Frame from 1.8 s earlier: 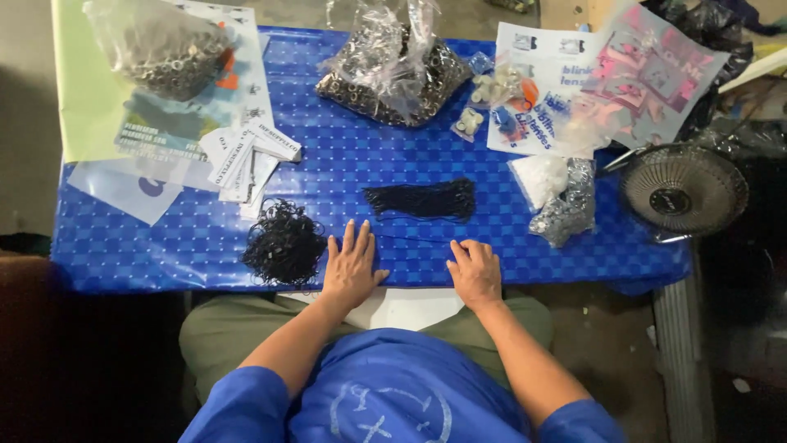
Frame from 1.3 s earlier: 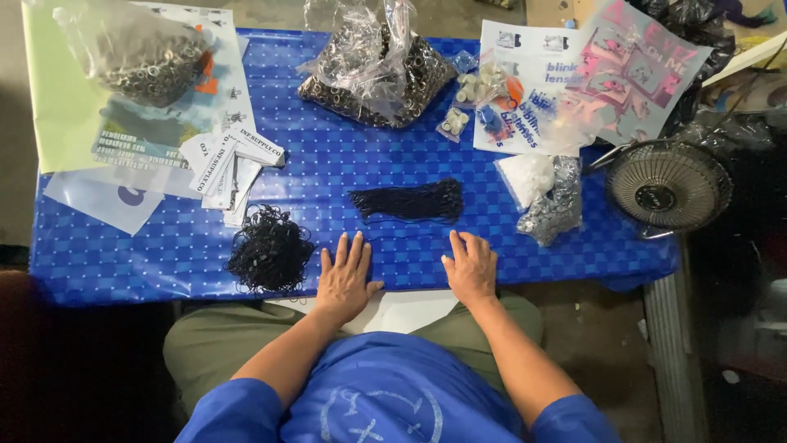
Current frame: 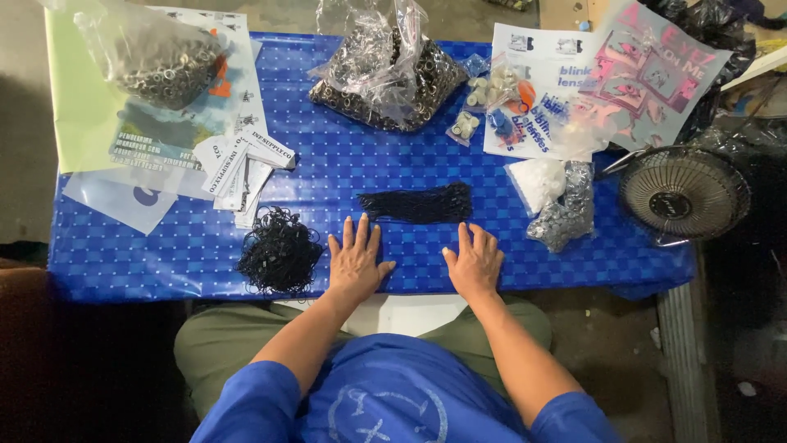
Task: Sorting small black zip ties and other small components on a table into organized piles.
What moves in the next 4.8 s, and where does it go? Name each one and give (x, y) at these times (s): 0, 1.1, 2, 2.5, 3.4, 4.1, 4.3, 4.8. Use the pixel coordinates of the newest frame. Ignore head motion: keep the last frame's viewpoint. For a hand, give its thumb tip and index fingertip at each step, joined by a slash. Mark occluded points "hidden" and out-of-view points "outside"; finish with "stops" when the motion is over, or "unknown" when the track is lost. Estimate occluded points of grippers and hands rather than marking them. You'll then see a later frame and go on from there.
tangled pile of black ties: (278, 251) (255, 229) (264, 240) (274, 250) stops
single thin black tie: hidden hidden (368, 251) (378, 252) (391, 260) (408, 252) (412, 239) hidden
left hand: (394, 262)/(376, 229) (256, 231)/(248, 202) (314, 264)/(303, 230) (351, 282)/(345, 254) (365, 288)/(347, 255) (388, 285)/(368, 251) (392, 273)/(375, 239) (394, 253)/(374, 223)
right hand: (447, 249)/(463, 227) (355, 268)/(350, 245) (414, 279)/(414, 257) (421, 279)/(418, 254) (429, 289)/(437, 266) (437, 278)/(458, 253) (443, 265)/(465, 243) (440, 249)/(462, 228)

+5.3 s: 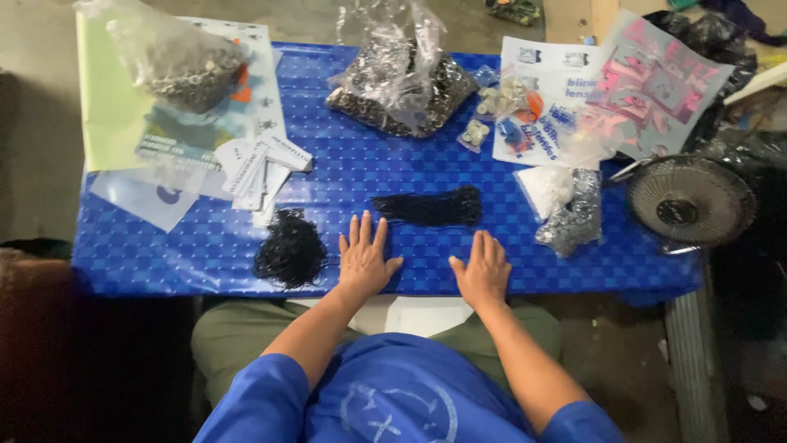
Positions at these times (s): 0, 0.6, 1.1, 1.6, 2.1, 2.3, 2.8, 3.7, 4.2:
tangled pile of black ties: (290, 250) (297, 234) (291, 230) (300, 222) (291, 226) (300, 231) (291, 232) (290, 253) (290, 253)
left hand: (401, 260)/(383, 222) (305, 259)/(297, 236) (304, 233)/(300, 204) (309, 223)/(306, 195) (302, 226)/(295, 205) (310, 232)/(303, 211) (293, 230)/(286, 211) (353, 278)/(351, 244) (390, 291)/(370, 250)
right hand: (453, 259)/(478, 235) (455, 265)/(475, 241) (387, 279)/(388, 254) (320, 289)/(332, 281) (365, 293)/(357, 256) (358, 289)/(350, 258) (339, 293)/(331, 257) (425, 282)/(430, 255) (426, 291)/(431, 266)

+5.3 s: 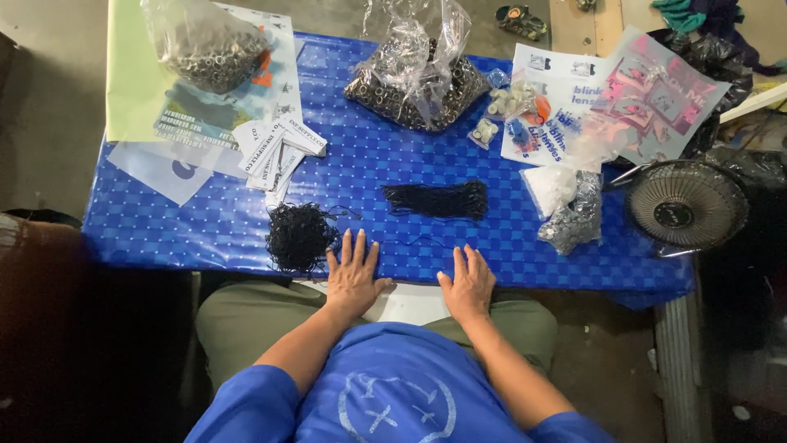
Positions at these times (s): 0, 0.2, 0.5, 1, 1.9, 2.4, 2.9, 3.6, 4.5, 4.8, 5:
single thin black tie: (416, 241) (418, 244) (421, 238) (427, 223) hidden hidden hidden hidden hidden hidden hidden
left hand: (391, 281)/(375, 245) (393, 277)/(375, 243) (401, 269)/(378, 235) (404, 256)/(384, 222) (407, 263)/(408, 227) (416, 265)/(411, 231) (326, 259)/(303, 222) (351, 269)/(343, 233) (362, 283)/(356, 252) (365, 288)/(357, 253) (367, 288)/(358, 253)
right hand: (441, 274)/(457, 251) (441, 273)/(458, 251) (447, 266)/(467, 246) (455, 253)/(475, 232) (448, 257)/(457, 232) (437, 260)/(445, 235) (429, 272)/(442, 247) (415, 274)/(418, 250) (430, 280)/(436, 257) stops

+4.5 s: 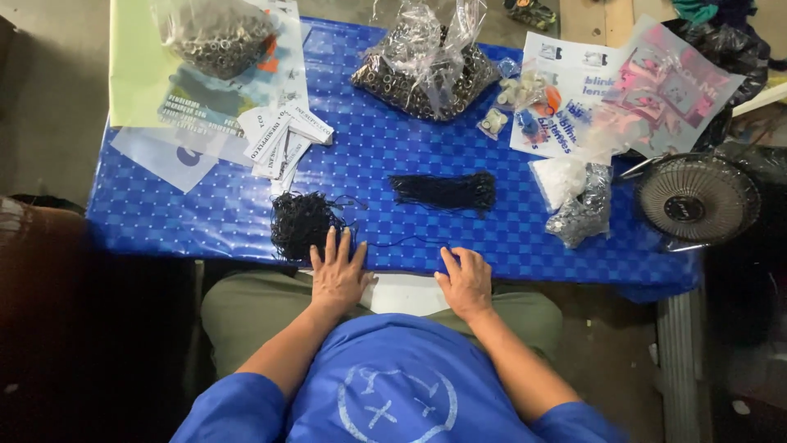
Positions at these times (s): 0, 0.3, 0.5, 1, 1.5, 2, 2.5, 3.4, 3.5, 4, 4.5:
single thin black tie: (401, 241) (404, 243) (404, 242) (411, 247) (431, 225) (435, 213) hidden hidden hidden hidden hidden
left hand: (370, 276)/(364, 246) (373, 281)/(365, 246) (375, 281)/(366, 246) (384, 281)/(371, 248) (411, 254)/(392, 221) (414, 237)/(394, 206) (410, 240)/(393, 206) (398, 266)/(399, 233) (379, 261)/(377, 227) (324, 243)/(313, 212) (329, 251)/(317, 217)
right hand: (437, 274)/(444, 251) (440, 275)/(446, 253) (441, 275)/(448, 249) (447, 273)/(459, 251) (461, 252)/(483, 234) (462, 243)/(484, 224) (462, 245)/(482, 219) (433, 248)/(442, 220) (433, 259)/(444, 232) (401, 267)/(395, 241) (384, 253)/(376, 234)

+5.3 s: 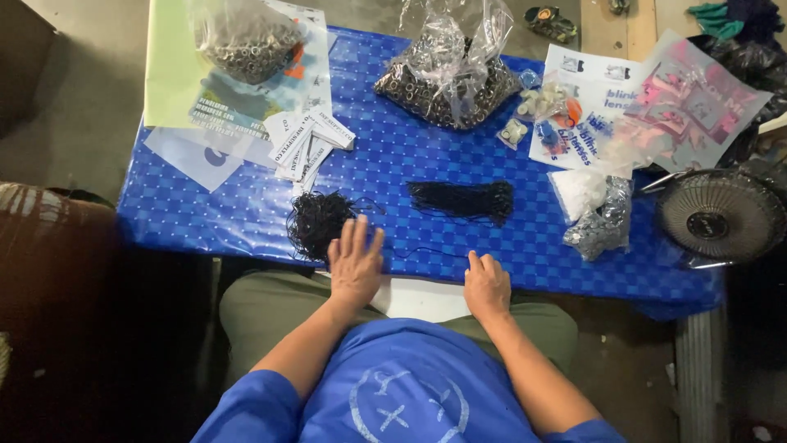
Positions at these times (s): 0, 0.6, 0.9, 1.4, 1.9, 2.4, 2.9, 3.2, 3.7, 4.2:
tangled pile of black ties: (322, 225) (322, 225) (322, 225) (322, 225) (322, 225) (322, 225) (322, 225) (322, 225) (329, 226) (331, 201)
single thin black tie: (424, 250) (444, 245) (451, 236) (453, 226) (456, 226) hidden hidden hidden hidden hidden
left hand: (378, 259)/(380, 233) (414, 270)/(404, 240) (425, 264)/(410, 228) (431, 253)/(414, 218) (427, 253)/(416, 216) (423, 247)/(410, 217) (440, 266)/(438, 237) (427, 255)/(418, 225) (354, 253)/(334, 214) (329, 211)/(328, 189)
right hand: (470, 271)/(473, 256) (483, 262)/(492, 248) (485, 261)/(499, 245) (485, 253)/(502, 234) (487, 258)/(508, 234) (481, 261)/(494, 242) (484, 260)/(493, 243) (481, 258)/(493, 239) (480, 265)/(493, 245) (442, 268)/(447, 246)

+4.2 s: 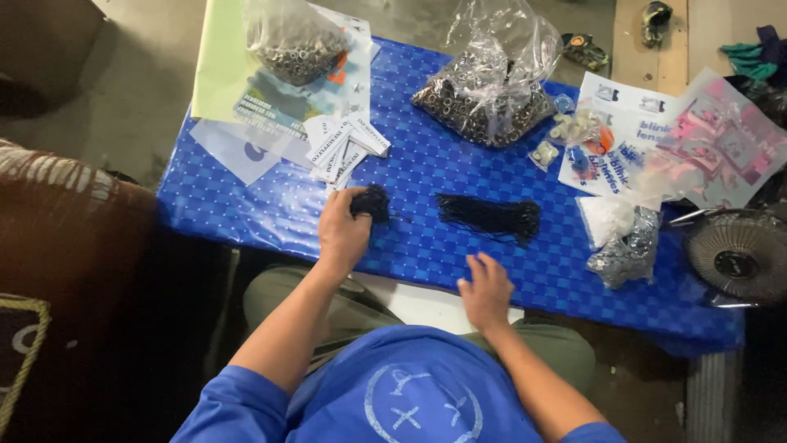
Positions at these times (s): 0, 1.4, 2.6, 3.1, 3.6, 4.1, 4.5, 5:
tangled pile of black ties: (366, 204) (364, 222) (356, 228) stops
single thin black tie: hidden (413, 248) (427, 258) (418, 255) (433, 258) (443, 256) (457, 257) (472, 249)
left hand: (362, 214)/(363, 193) (366, 240)/(348, 207) (409, 283)/(392, 246) (407, 282)/(391, 247) (407, 278)/(386, 246) (400, 276)/(375, 243) (422, 293)/(427, 255) (447, 275)/(435, 239)
right hand: (462, 281)/(469, 260) (441, 267)/(441, 251) (467, 290)/(473, 272) (455, 294)/(456, 276) (465, 290)/(476, 270) (485, 287)/(503, 268) (484, 288)/(504, 269) (495, 283)/(513, 266)

